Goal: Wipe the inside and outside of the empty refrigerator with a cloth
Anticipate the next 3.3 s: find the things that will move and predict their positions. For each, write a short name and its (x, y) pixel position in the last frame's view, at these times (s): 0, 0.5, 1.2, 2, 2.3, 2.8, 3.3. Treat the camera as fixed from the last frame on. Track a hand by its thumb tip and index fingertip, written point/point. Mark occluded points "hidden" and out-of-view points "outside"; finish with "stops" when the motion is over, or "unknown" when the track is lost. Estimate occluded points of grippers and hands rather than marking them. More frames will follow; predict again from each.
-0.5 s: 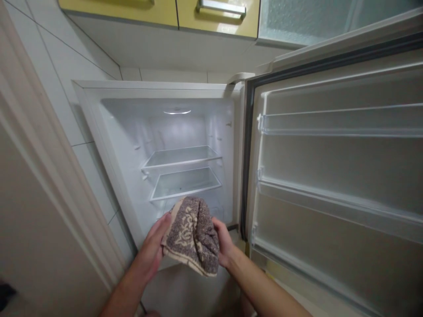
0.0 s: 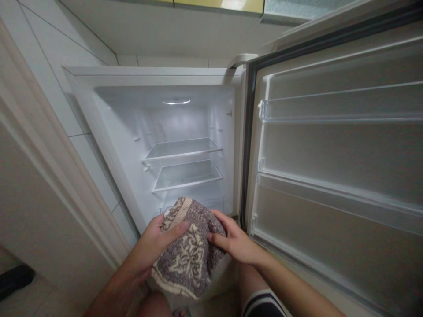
brown patterned cloth: (188, 247) (40, 77) (115, 167) (147, 242) (147, 245) (148, 246) (150, 247)
clear plastic fridge drawer: (193, 208) (193, 208) (193, 208) (190, 207) (184, 219) (173, 250) (177, 218)
left hand: (190, 220)/(188, 215) (102, 121)/(45, 97) (134, 184)/(131, 179) (153, 255)/(152, 252) (152, 258)/(153, 250) unknown
right hand: (207, 234)/(201, 216) (211, 249)/(207, 245) (203, 229)/(203, 215) (192, 216)/(195, 203) (185, 229)/(190, 217) (169, 292)/(192, 256) (174, 237)/(187, 215)

